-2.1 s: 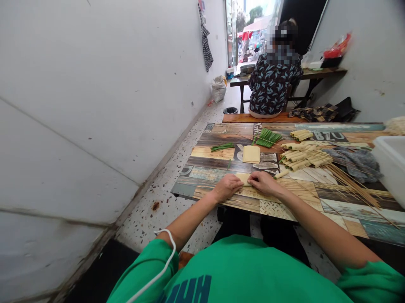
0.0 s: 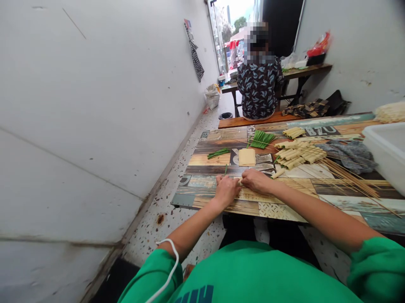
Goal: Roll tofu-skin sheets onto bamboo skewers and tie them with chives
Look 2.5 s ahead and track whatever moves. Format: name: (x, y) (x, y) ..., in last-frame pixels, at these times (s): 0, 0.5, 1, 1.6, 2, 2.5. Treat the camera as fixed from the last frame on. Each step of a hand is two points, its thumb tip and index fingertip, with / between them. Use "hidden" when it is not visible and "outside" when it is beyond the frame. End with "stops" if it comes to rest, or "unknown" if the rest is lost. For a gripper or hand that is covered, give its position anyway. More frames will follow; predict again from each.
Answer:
bamboo skewer with tofu roll: (278, 173) (278, 173) (275, 175) (254, 191) stops
right hand: (242, 184)/(248, 187) (243, 183)/(244, 184) (276, 177)/(273, 179) (273, 198)/(270, 202) (272, 200)/(270, 204) (270, 201)/(269, 206)

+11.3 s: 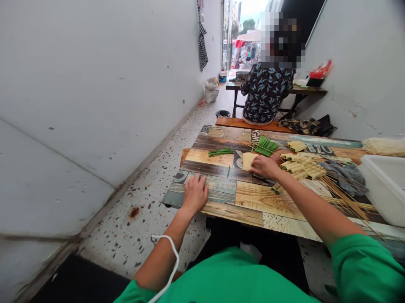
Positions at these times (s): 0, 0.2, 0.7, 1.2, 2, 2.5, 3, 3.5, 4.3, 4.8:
tofu-skin sheet for a roll: (249, 161) (249, 161) (251, 160) (243, 187) stops
small bunch of chive pieces: (221, 152) (221, 152) (221, 152) (221, 152) (219, 150) (228, 160) (227, 155) (234, 159) (247, 182) (247, 190)
left hand: (207, 186)/(207, 178) (213, 183)/(215, 176) (217, 185)/(220, 182) (218, 185)/(221, 183) (218, 185)/(221, 182) (216, 156)/(222, 154) (225, 156)/(225, 159) (232, 160)/(238, 160) (245, 183)/(246, 179) (244, 190)/(246, 191)
right hand: (251, 167)/(252, 168) (253, 163)/(253, 167) (258, 156)/(257, 158) (246, 189)/(246, 193) (224, 150)/(225, 153) (220, 158)/(225, 162) (228, 159)/(231, 161) (229, 159)/(233, 161) (247, 185)/(250, 186) (250, 192)/(249, 194)

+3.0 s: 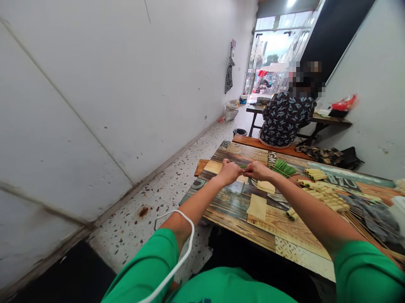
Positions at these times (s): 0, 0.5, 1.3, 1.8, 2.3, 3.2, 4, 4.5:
small bunch of chive pieces: (244, 172) (250, 176) (262, 202) (261, 209) (260, 211) hidden hidden hidden
left hand: (241, 173)/(241, 175) (248, 177)/(253, 178) (259, 202)/(260, 198) (257, 209)/(258, 211) (256, 213)/(254, 217) (256, 210)/(258, 209) stops
right hand: (244, 175)/(247, 178) (245, 175)/(249, 178) (261, 204)/(263, 206) (263, 212)/(261, 214) (260, 218)/(259, 220) (262, 210)/(262, 216) (262, 208)/(261, 211) (257, 209)/(258, 214)

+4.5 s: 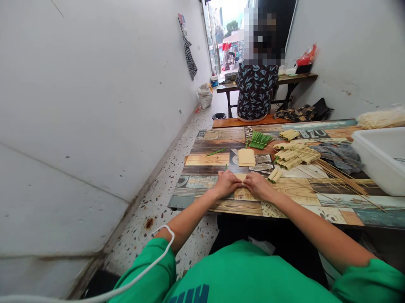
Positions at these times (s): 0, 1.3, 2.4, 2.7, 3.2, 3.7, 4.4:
tofu-skin sheet for a roll: (273, 173) (273, 173) (273, 173) (263, 183) (252, 186) (251, 185) (247, 178)
bamboo skewer with tofu roll: (277, 176) (277, 176) (277, 176) (268, 186) (257, 189) (256, 188) (250, 180)
left hand: (242, 185)/(241, 184) (240, 182)/(237, 186) (241, 175)/(238, 177) (243, 175)/(240, 178) (243, 175)/(240, 179) (243, 175)/(240, 179) (241, 179)/(240, 180)
right hand: (242, 184)/(245, 188) (243, 183)/(246, 185) (292, 183)/(290, 184) (284, 193)/(281, 193) (273, 197)/(269, 199) (271, 195)/(268, 200) (261, 185)/(259, 190)

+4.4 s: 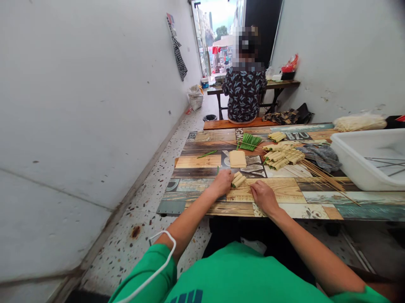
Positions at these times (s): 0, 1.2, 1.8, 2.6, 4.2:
tofu-skin sheet for a roll: (239, 179) (264, 176) stops
bamboo skewer with tofu roll: (241, 182) (266, 179) stops
tofu-skin sheet for a roll: (235, 177) (262, 174) stops
large bunch of chive pieces: (250, 142) hidden (220, 143) (213, 157) (202, 222)
left hand: (233, 181)/(232, 182) (234, 174)/(236, 172) (220, 139)/(217, 137) (207, 159)/(208, 138) (228, 212)/(231, 225)

